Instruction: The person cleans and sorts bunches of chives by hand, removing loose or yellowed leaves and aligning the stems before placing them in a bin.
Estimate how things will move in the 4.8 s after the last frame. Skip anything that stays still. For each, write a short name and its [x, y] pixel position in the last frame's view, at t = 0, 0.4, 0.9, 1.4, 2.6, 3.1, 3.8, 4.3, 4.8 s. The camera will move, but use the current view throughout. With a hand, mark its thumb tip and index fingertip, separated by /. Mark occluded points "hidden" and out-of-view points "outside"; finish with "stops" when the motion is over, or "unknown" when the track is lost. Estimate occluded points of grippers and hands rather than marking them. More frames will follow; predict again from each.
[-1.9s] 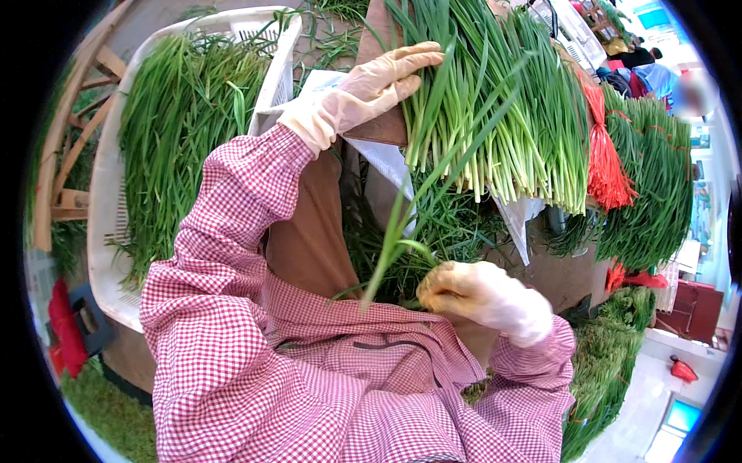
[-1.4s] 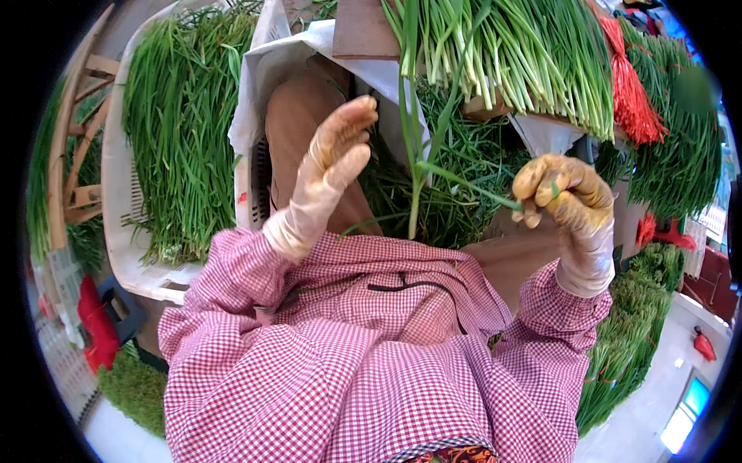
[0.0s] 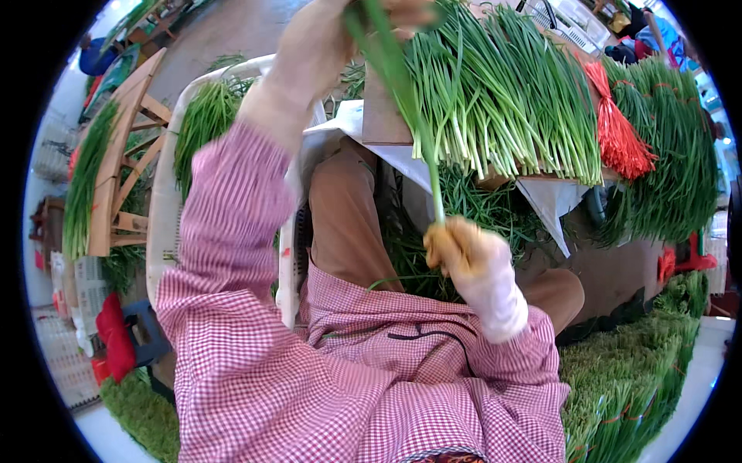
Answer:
single chive stalk: [406, 98] [418, 80] hidden hidden hidden hidden hidden hidden hidden
left hand: [301, 38]/[350, 41] [411, 72]/[397, 34] [425, 108]/[445, 96] [449, 107]/[467, 99] [467, 112]/[468, 113] [470, 120]/[490, 112] [477, 130]/[502, 106] stops
right hand: [433, 241]/[435, 242] [423, 164]/[439, 183] [535, 172]/[545, 160] [543, 124]/[551, 134] [500, 167]/[503, 158] [498, 161]/[504, 146] [506, 148]/[507, 126] [491, 165]/[488, 143] [490, 185]/[487, 158]

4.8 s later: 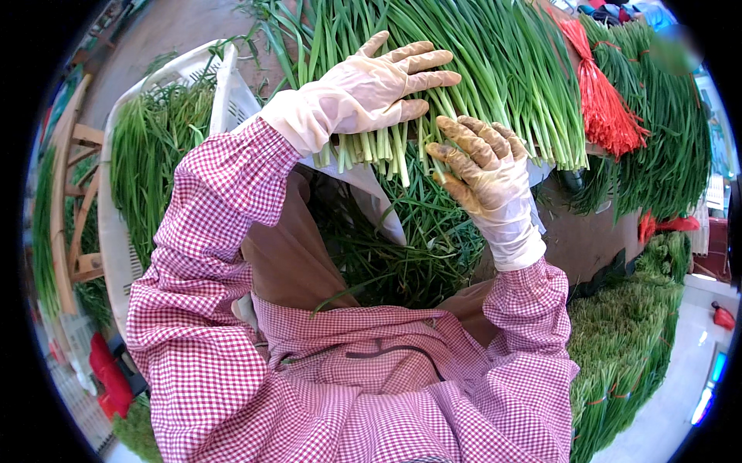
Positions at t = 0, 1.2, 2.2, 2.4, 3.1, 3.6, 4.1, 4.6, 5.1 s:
loose chive leaf: hidden hidden hidden hidden [442, 131] [415, 247] hidden hidden hidden
right hand: [441, 180]/[434, 148] [418, 373]/[407, 352] [456, 134]/[461, 128] [457, 131]/[461, 125] [457, 129]/[458, 124] [425, 328]/[426, 321] [422, 269]/[424, 263] [422, 267]/[422, 262] [484, 209]/[495, 184]

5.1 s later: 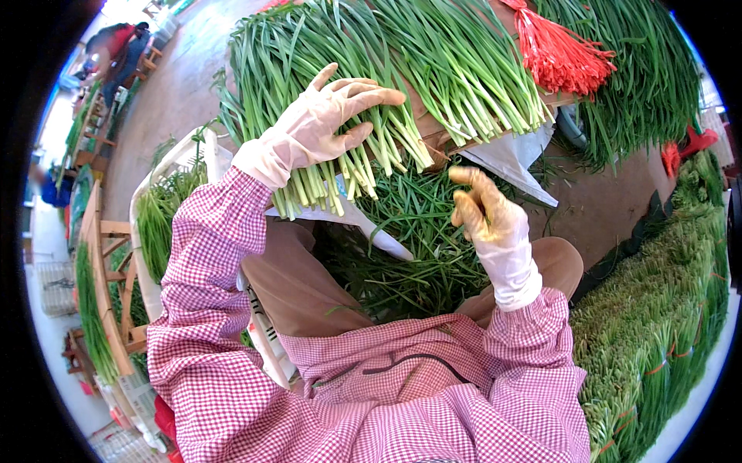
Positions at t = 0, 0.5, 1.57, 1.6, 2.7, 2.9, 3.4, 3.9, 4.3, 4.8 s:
loose chive leaf: hidden hidden hidden hidden hidden hidden [408, 69] [426, 52] [506, 96] [412, 279]
left hand: [362, 125]/[395, 107] [367, 127]/[394, 114] [371, 127]/[402, 108] [371, 127]/[402, 108] [375, 132]/[409, 117] [376, 133]/[410, 117] [378, 131]/[411, 113] [376, 131]/[413, 99] [374, 127]/[416, 106] [371, 127]/[404, 98]
right hand: [452, 206]/[454, 178] [427, 262]/[420, 255] [410, 65]/[417, 71] [409, 67]/[417, 73] [394, 81]/[418, 66] [401, 76]/[422, 71] [403, 77]/[425, 69] [408, 60]/[408, 60] [464, 100]/[447, 101] [463, 273]/[470, 251]

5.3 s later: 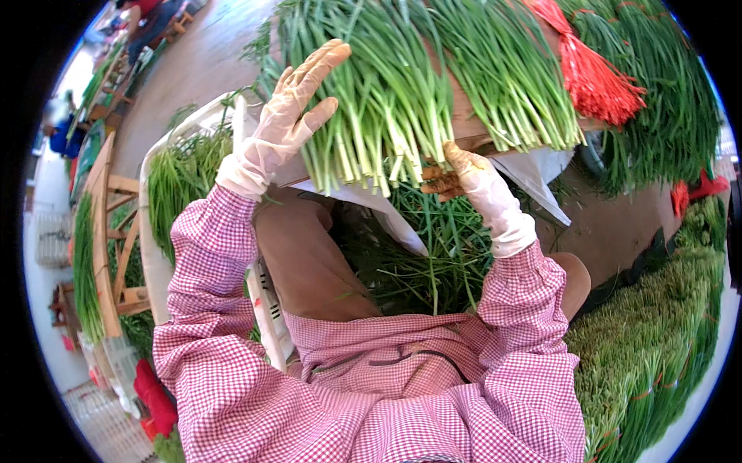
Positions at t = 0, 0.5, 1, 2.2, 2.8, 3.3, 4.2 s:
large bunch of chives: [369, 87] [360, 87] [373, 95] [364, 123] [362, 162] [370, 173] outside
left hand: [337, 104]/[345, 54] [343, 122]/[304, 75] [376, 155]/[343, 99] [370, 218]/[384, 207] [370, 270]/[383, 245] [347, 212]/[368, 196] [292, 2]/outside
right hand: [451, 138]/[426, 160] [425, 147]/[397, 163] [407, 188]/[378, 199] [386, 207]/[387, 204] [411, 245]/[403, 222] [405, 194]/[397, 187] outside

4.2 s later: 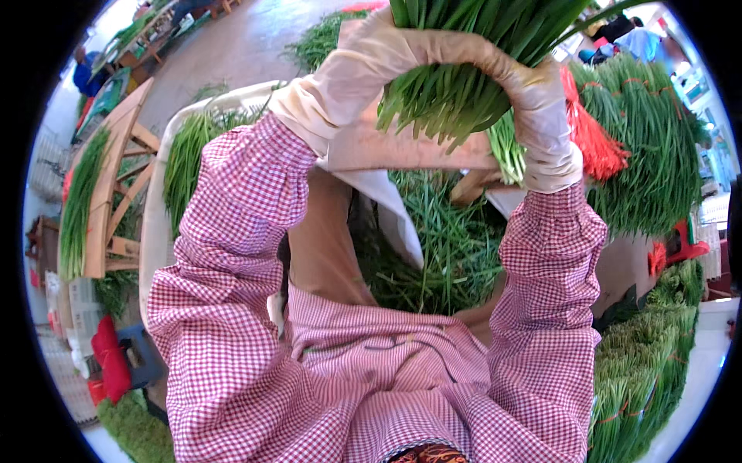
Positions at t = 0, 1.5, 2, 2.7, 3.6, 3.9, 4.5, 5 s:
large bunch of chives: [464, 35] [312, 121] [348, 78] [506, 138] [415, 187] [344, 145] [302, 158] [367, 137]
left hand: [445, 49]/[460, 39] [287, 56]/[304, 54] [376, 70]/[378, 73] [489, 158]/[472, 83] [431, 124]/[435, 115] [310, 82]/[320, 79] [260, 104]/[270, 96] [343, 74]/[361, 56]
right hand: [469, 58]/[475, 28] [410, 262]/[403, 281] [424, 167]/[474, 97] [524, 83]/[508, 72] [422, 86]/[426, 78] [476, 168]/[433, 158] [473, 219]/[469, 204] [449, 238]/[457, 198]

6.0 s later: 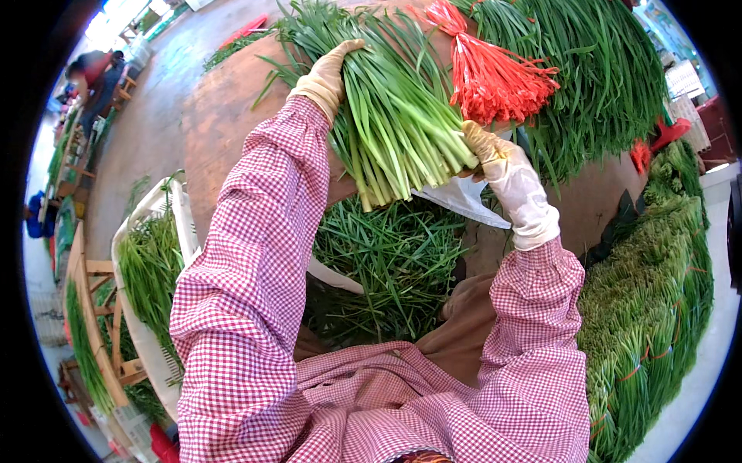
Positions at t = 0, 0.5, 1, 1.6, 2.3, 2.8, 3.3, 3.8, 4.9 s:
large bunch of chives: [383, 98] [366, 90] [357, 80] [359, 92] [339, 96] [328, 111] [335, 97] [347, 102] [328, 104]
left hand: [361, 37]/[366, 43] [368, 41]/[365, 50] [403, 103]/[400, 66] [323, 135]/[300, 112] [336, 110]/[301, 104] [275, 152]/[254, 114] [371, 123]/[394, 107] [365, 124]/[394, 110] [385, 119]/[407, 108]
right hand: [470, 134]/[456, 141] [370, 164]/[420, 89] [383, 150]/[419, 93] [444, 121]/[467, 113] [361, 158]/[398, 123] [420, 153]/[427, 130] [387, 169]/[393, 159] [407, 131]/[407, 102] [357, 200]/[355, 186]

